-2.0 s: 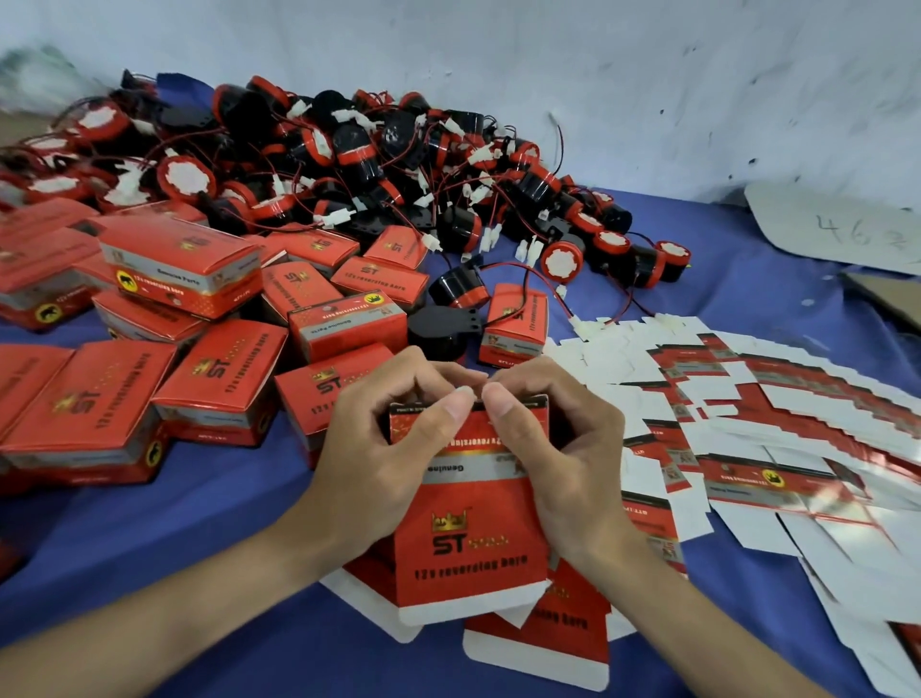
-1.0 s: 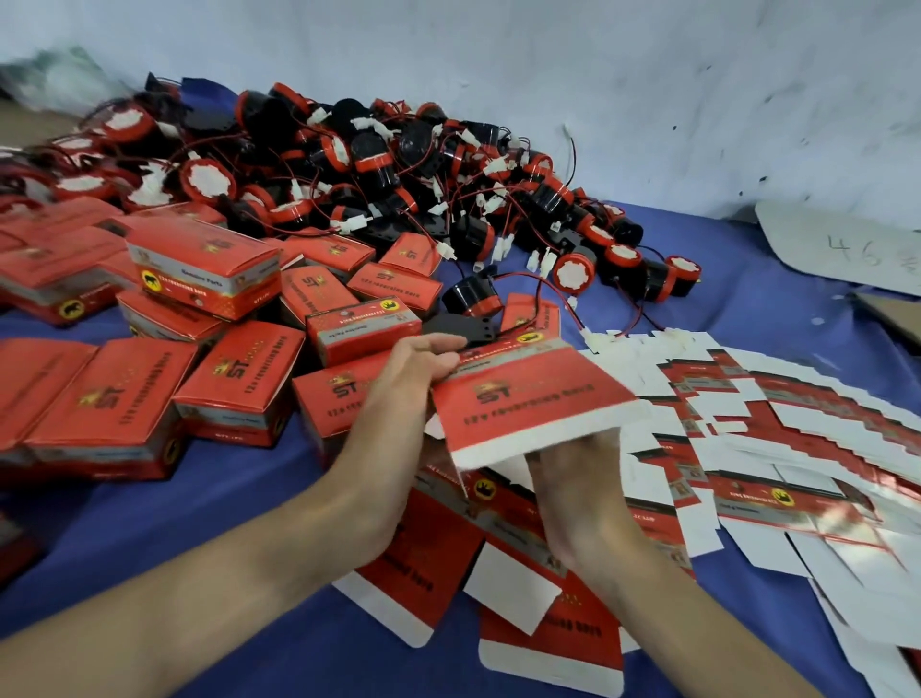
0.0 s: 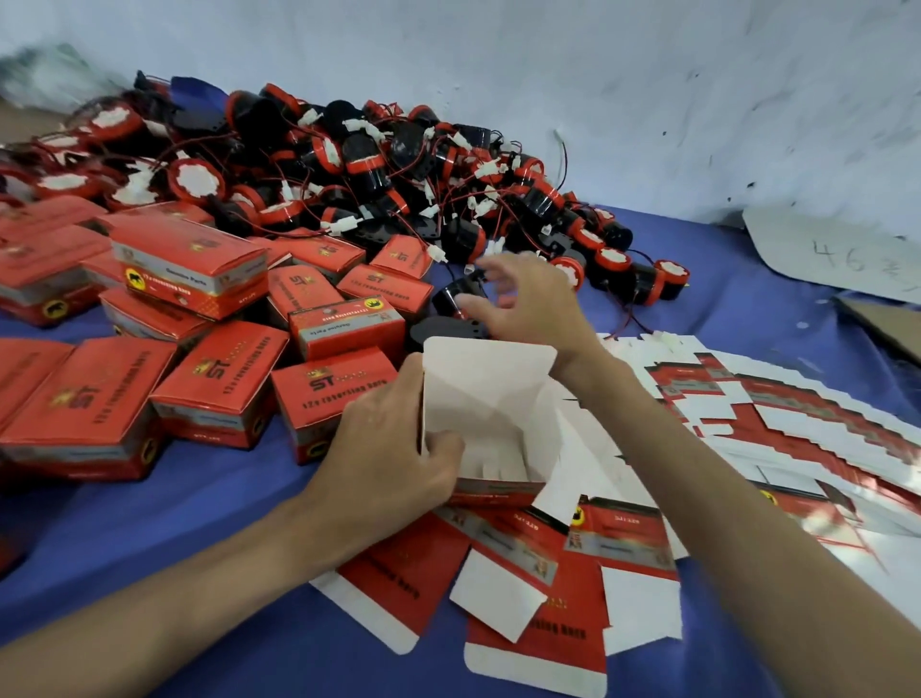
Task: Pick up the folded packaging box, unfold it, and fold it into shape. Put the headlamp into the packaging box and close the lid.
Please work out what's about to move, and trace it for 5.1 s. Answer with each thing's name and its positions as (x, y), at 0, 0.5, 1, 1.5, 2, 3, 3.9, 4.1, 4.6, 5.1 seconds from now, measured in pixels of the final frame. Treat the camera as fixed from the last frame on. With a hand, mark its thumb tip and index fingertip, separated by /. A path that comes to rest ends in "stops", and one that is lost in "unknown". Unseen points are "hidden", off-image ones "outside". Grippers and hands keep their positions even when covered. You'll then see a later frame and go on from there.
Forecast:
red packaging box: (486, 429) (467, 405) (466, 368) (457, 401) (462, 392) (456, 382) (453, 386) (459, 386) (463, 406) (457, 411)
red and black headlamp: (443, 330) (518, 310) (595, 289) (454, 334) (439, 385) hidden hidden (459, 389) hidden hidden
left hand: (448, 420)/(460, 367) (433, 390)/(429, 382) (480, 361)/(425, 300) (436, 388)/(445, 335) (460, 384)/(422, 369) (476, 423)/(445, 321) (439, 349)/(445, 329) (464, 368)/(438, 331) (459, 401)/(450, 376) (464, 415)/(473, 355)
right hand: (457, 295)/(473, 260) (484, 363)/(481, 323) (550, 315)/(602, 286) (473, 371)/(455, 320) (503, 402)/(455, 387) (387, 364)/(437, 410) (429, 411)/(422, 426) (505, 340)/(492, 327) (502, 362)/(505, 324) (485, 399)/(483, 354)

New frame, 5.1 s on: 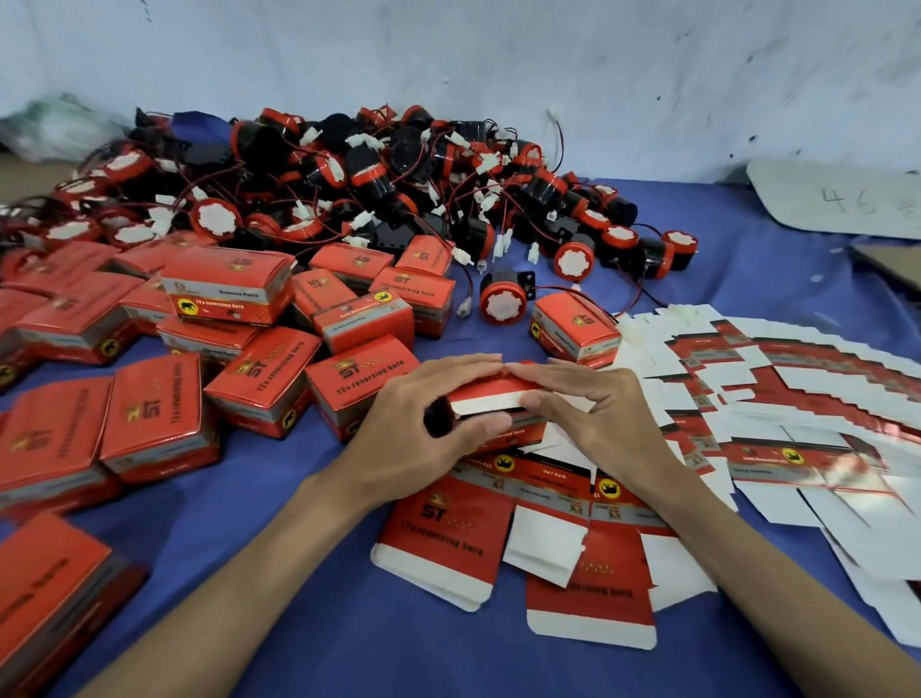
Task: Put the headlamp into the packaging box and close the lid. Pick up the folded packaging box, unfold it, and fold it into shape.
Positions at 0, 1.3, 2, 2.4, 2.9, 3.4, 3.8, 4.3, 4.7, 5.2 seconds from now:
red packaging box: (495, 409) (494, 413) (491, 408) (302, 265) (328, 277) stops
red packaging box: (478, 515) (478, 515) (478, 515) (478, 515) (487, 500) (521, 498) (546, 522) (541, 456) (530, 474) (548, 438)
left hand: (505, 414)/(503, 355) (490, 413)/(504, 378) (492, 442)/(506, 399) (401, 344)/(424, 300) (526, 453)/(497, 356) (493, 397)/(507, 385) (529, 428)/(510, 420) (485, 379)/(504, 394) (496, 374)/(510, 377) (487, 309)/(487, 306)
right hand: (520, 395)/(513, 353) (531, 413)/(536, 379) (524, 430)/(519, 387) (523, 458)/(523, 376) (519, 426)/(541, 400) (538, 405)/(527, 385) (528, 367)/(532, 369) (481, 418)/(504, 388) (482, 417)/(508, 393) (536, 336)/(574, 334)

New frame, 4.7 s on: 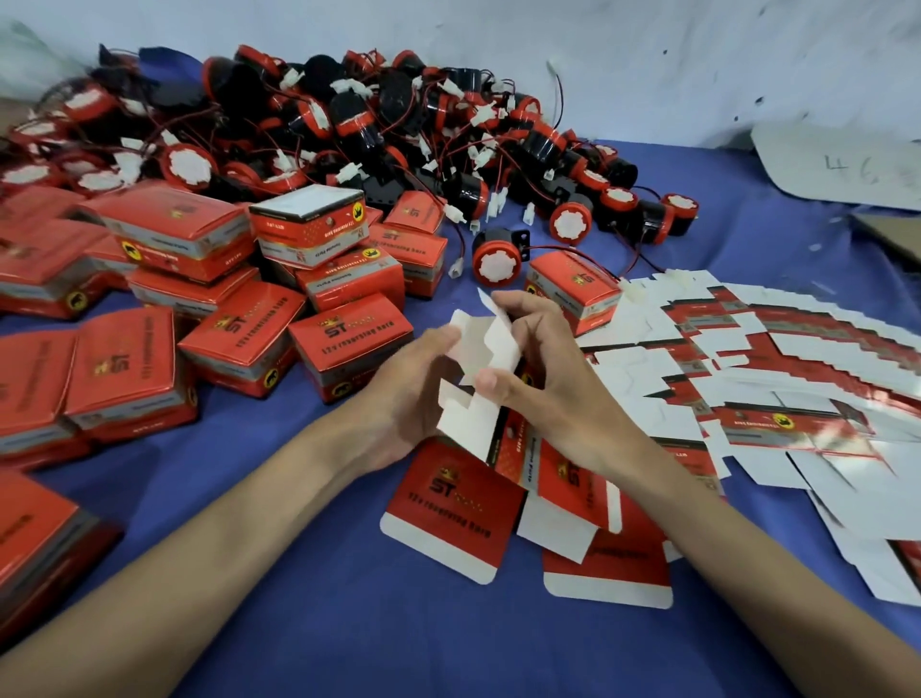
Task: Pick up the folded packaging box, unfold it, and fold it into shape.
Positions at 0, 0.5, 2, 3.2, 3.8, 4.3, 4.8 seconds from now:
red packaging box: (521, 432) (540, 393) (498, 439) (491, 437) (504, 449) (530, 364) (552, 293)
left hand: (487, 332)/(501, 336) (479, 260)/(479, 261) (467, 337)/(498, 316) (460, 324)/(460, 365) (476, 341)/(487, 393) unknown
right hand: (472, 373)/(500, 351) (530, 289)/(570, 291) (530, 346)/(525, 337) (536, 319)/(506, 353) (539, 319)/(506, 387) unknown

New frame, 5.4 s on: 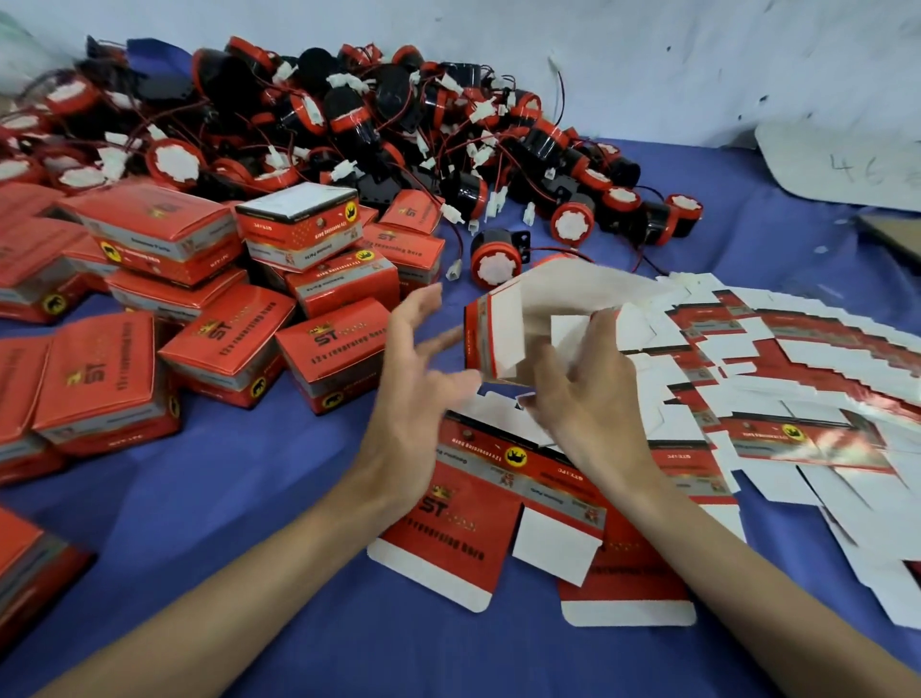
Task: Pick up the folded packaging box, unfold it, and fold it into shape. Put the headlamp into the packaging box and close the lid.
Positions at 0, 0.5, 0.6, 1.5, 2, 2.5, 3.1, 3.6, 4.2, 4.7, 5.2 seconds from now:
red packaging box: (544, 324) (475, 335) (473, 338) (470, 371) (507, 369) (465, 337) (453, 313) (430, 313) (437, 314) (425, 311) (435, 317)
red and black headlamp: (495, 259) (495, 259) (495, 259) (495, 259) (495, 259) (495, 259) (503, 158) (426, 325) (426, 332) (414, 319) hidden
left hand: (487, 374)/(456, 286) (459, 347)/(458, 299) (456, 348)/(454, 299) (449, 350)/(454, 336) (477, 375)/(473, 327) (470, 369)/(415, 252) (430, 323)/(423, 283) (392, 332)/(388, 305) (448, 324)/(423, 274) (458, 335)/(417, 263) (463, 347)/(425, 269)
right hand: (527, 327)/(556, 324) (502, 339)/(505, 302) (501, 342)/(502, 301) (499, 346)/(506, 291) (511, 342)/(523, 303) (526, 236)/(522, 246) (479, 196)/(518, 108) (444, 349)/(415, 275) (455, 335)/(438, 301) (411, 288)/(428, 308) (414, 318)/(415, 334)

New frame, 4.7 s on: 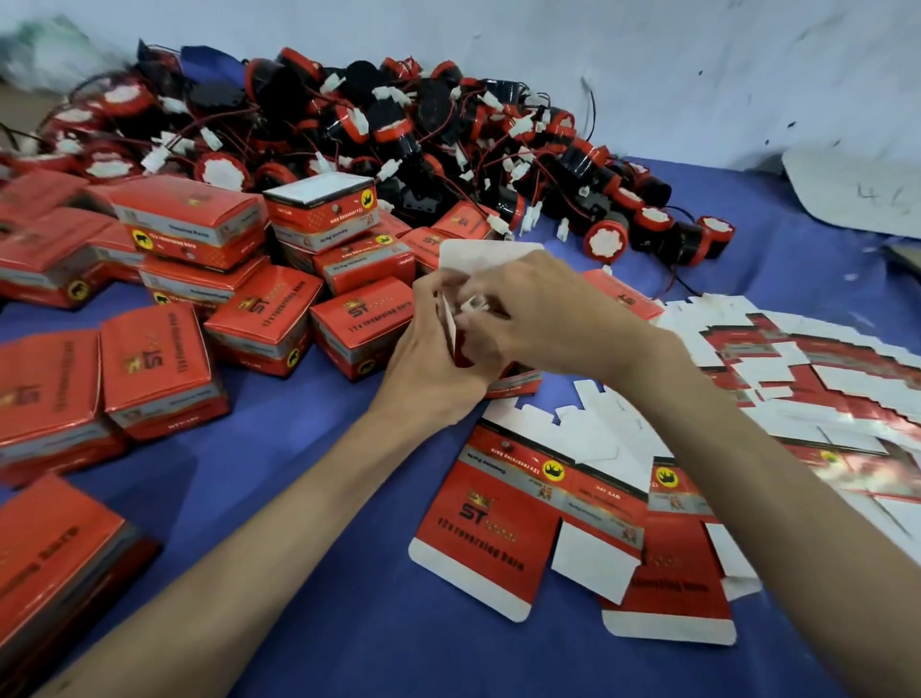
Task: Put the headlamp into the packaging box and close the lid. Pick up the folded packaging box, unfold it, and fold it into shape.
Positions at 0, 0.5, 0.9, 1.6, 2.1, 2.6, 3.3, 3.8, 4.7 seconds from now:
red packaging box: (486, 324) (500, 331) (512, 331) (520, 365) (522, 363) (518, 363) (469, 345) stops
red packaging box: (521, 507) (521, 507) (521, 507) (521, 507) (521, 507) (521, 507) (535, 533) (580, 437) (651, 421)
left hand: (505, 347)/(471, 276) (512, 360)/(479, 282) (483, 305)/(491, 297) (527, 369)/(506, 326) (507, 364)/(516, 329) (516, 389)/(530, 342) (573, 485)/(543, 402) (536, 334)/(524, 379) (601, 408)/(646, 378)
right hand: (464, 300)/(477, 319) (464, 328)/(460, 344) (477, 355)/(472, 371) (533, 342)/(519, 322) (529, 377)/(529, 338) (536, 377)/(537, 329) (549, 401)/(577, 390) (578, 344)/(570, 291) (581, 311)/(549, 306)

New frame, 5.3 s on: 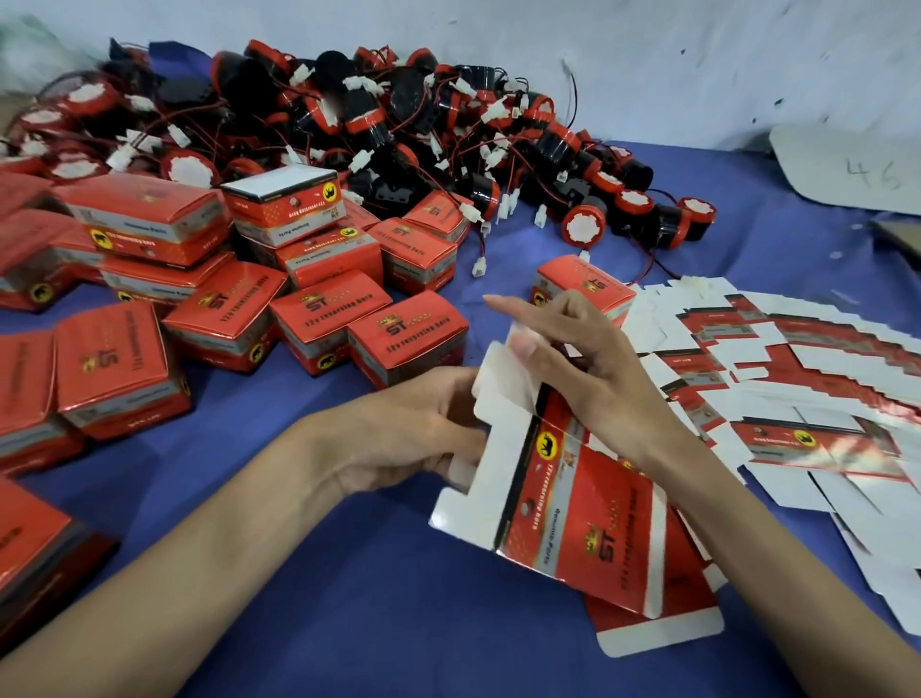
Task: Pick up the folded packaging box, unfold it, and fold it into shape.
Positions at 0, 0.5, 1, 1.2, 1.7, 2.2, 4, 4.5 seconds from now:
red packaging box: (554, 482) (525, 458) (502, 415) (504, 437) (497, 440) (503, 443) (491, 449) (495, 441)
left hand: (511, 459)/(549, 412) (467, 414)/(518, 378) (506, 319)/(501, 314) (467, 321)/(479, 310) (457, 356)/(473, 322) (456, 357)/(466, 314) (489, 342)/(475, 385) (484, 312)/(479, 366)
right hand: (511, 332)/(488, 288) (477, 402)/(494, 386) (505, 336)/(512, 298) (552, 346)/(549, 354) (540, 378)/(529, 329) (549, 383)/(512, 326) (529, 345)/(506, 369) (537, 386)/(507, 276)

